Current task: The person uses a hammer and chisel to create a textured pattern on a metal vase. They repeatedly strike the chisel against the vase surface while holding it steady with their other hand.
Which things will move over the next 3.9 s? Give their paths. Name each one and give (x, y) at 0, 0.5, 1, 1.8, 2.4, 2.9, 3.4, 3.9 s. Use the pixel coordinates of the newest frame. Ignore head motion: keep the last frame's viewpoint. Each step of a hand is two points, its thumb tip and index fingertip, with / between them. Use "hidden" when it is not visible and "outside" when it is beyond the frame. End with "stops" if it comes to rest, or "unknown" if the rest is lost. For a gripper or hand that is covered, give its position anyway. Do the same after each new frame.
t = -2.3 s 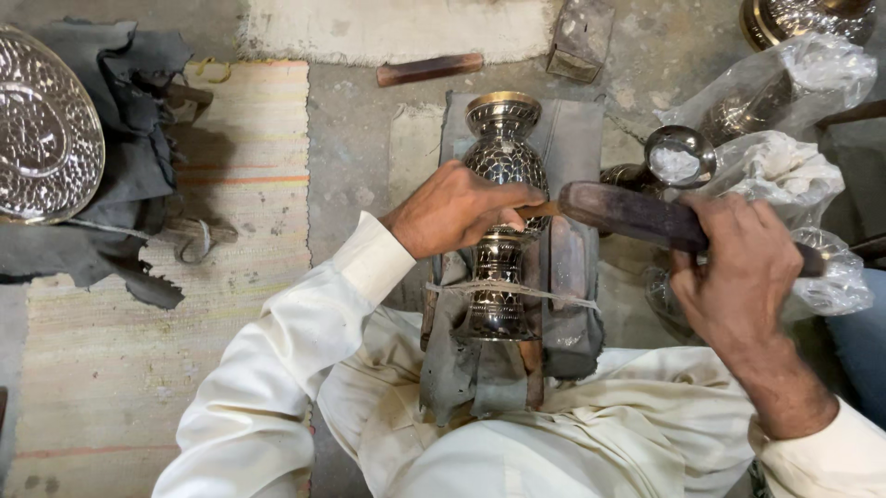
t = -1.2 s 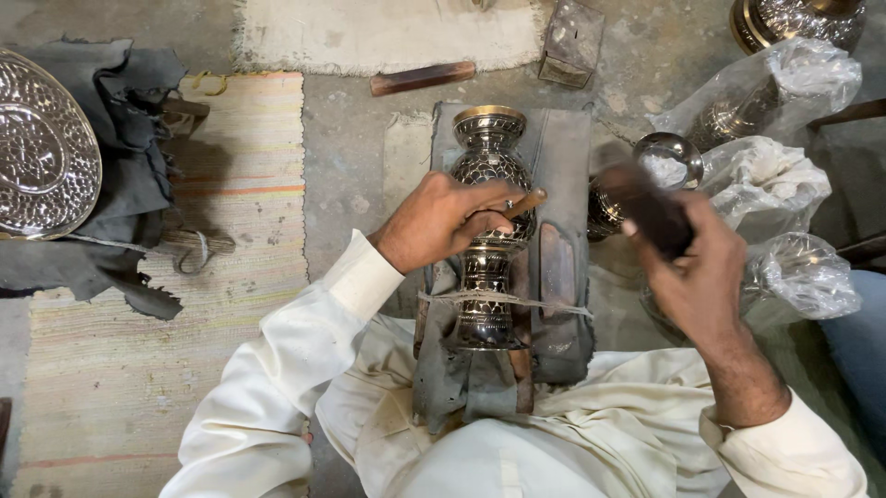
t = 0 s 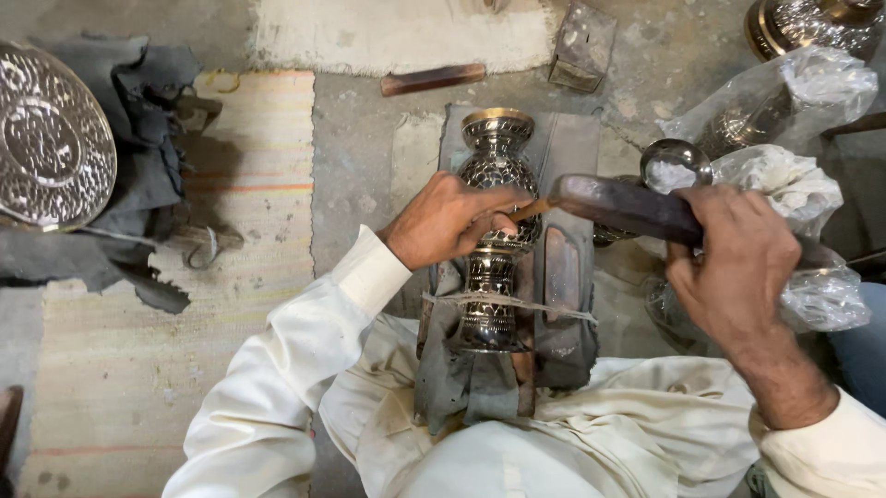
dark wooden mallet stick: (678, 220) (686, 217) (643, 213) (679, 137) (664, 175) (669, 176) (657, 157) (645, 188)
small brown-handled chisel: (522, 213) (530, 214) (506, 190) (508, 193) (510, 194) (510, 194) (509, 197) (473, 185)
left hand: (489, 223)/(525, 197) (497, 223)/(528, 196) (506, 213)/(509, 174) (503, 213)/(509, 173) (498, 212)/(510, 176) (503, 214)/(510, 176) (501, 215)/(509, 179) (481, 209)/(480, 181)
right hand: (681, 231)/(692, 199) (673, 236)/(694, 203) (633, 235)/(648, 199) (649, 169)/(666, 142) (657, 182)/(665, 151) (663, 189)/(661, 152) (662, 176)/(670, 139) (666, 221)/(655, 177)

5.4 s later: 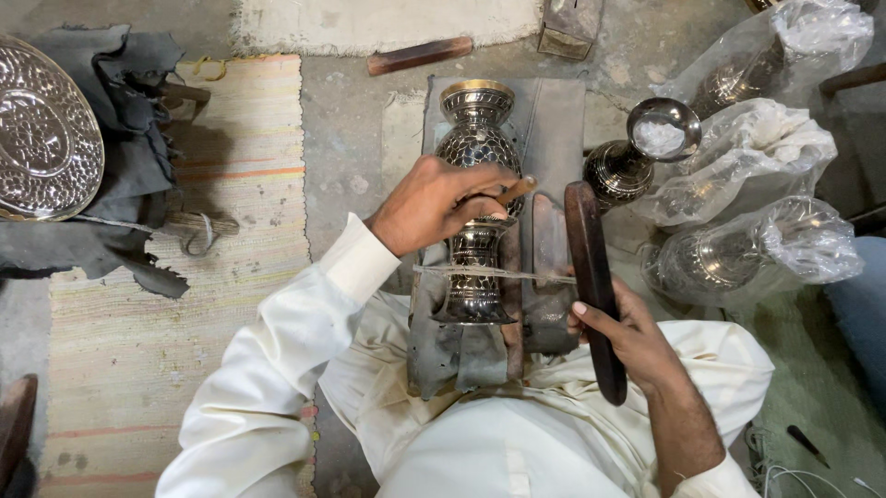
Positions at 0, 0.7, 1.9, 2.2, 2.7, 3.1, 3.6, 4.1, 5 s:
dark wooden mallet stick: (594, 288) (655, 227) (645, 233) (660, 230) (624, 241) (656, 243) (673, 233) (639, 232) (551, 293)
small brown-handled chisel: (508, 195) (523, 201) (520, 199) (525, 198) (527, 198) (530, 198) (533, 196) (530, 196) (457, 264)
left hand: (501, 211)/(514, 175) (510, 212)/(522, 187) (510, 213)/(527, 183) (509, 210)/(527, 180) (515, 215)/(531, 185) (515, 214)/(534, 182) (508, 206)/(537, 179) (503, 204)/(539, 174) (468, 282)/(469, 256)
right hand: (578, 305)/(574, 278) (652, 255)/(661, 208) (649, 248)/(672, 215) (642, 244)/(668, 218) (602, 264)/(626, 236) (631, 256)/(656, 221) (641, 240)/(669, 216) (639, 256)/(670, 222) (521, 328)/(533, 299)

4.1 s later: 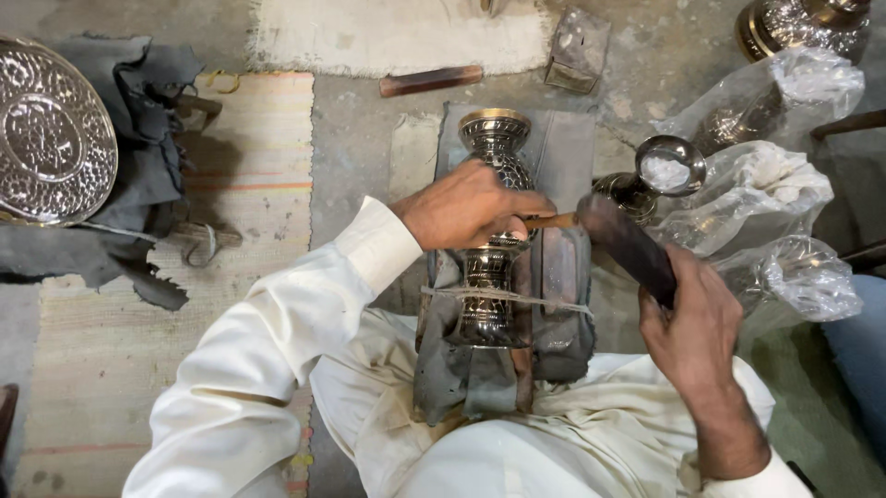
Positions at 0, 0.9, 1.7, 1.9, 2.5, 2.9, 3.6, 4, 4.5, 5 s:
dark wooden mallet stick: (645, 263) (554, 319) (618, 272) (661, 257) (651, 251) (667, 242) (662, 252) (685, 247) (679, 248) (687, 250)
small brown-handled chisel: (541, 223) (466, 287) (519, 225) (520, 224) (518, 224) (529, 223) (524, 225) (530, 224) stops
left hand: (514, 230)/(551, 202) (477, 306)/(479, 279) (493, 234)/(522, 210) (481, 234)/(521, 210) (487, 231)/(527, 205) (491, 228)/(530, 203) (494, 226)/(533, 207) (503, 231)/(533, 210) (525, 238)/(536, 205) (517, 235)/(537, 207)
right hand: (644, 286)/(676, 255) (524, 353)/(536, 324) (601, 300)/(620, 277) (631, 270)/(661, 239) (656, 265)/(673, 227) (659, 265)/(677, 223) (663, 273)/(677, 233) (658, 268)/(682, 231) (652, 255)/(681, 237) (659, 268)/(680, 230)

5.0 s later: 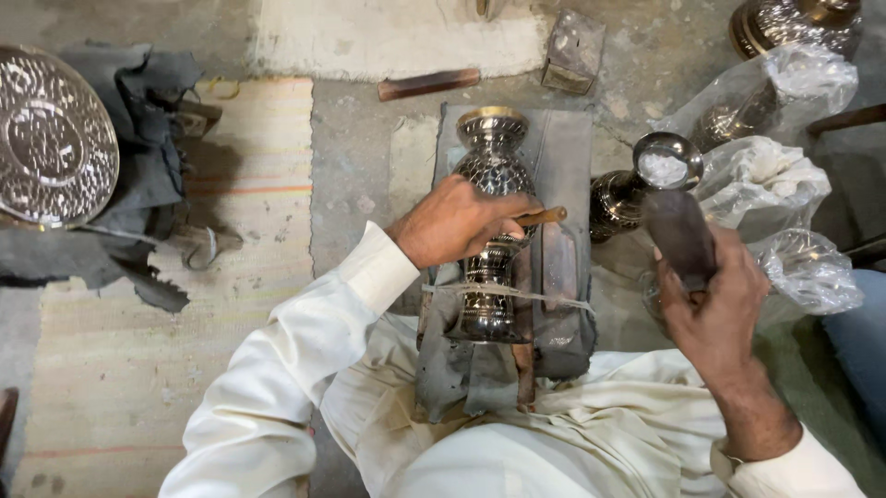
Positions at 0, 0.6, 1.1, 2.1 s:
dark wooden mallet stick: (685, 245) (611, 267) (523, 338) (670, 258)
small brown-handled chisel: (533, 219) (490, 196) (452, 269) (530, 224)
left hand: (515, 233)/(535, 205) (490, 220)/(486, 187) (469, 284)/(462, 264) (519, 237)/(529, 213)
right hand: (657, 264)/(677, 226) (583, 313)/(591, 284) (513, 357)/(522, 338) (627, 277)/(650, 260)

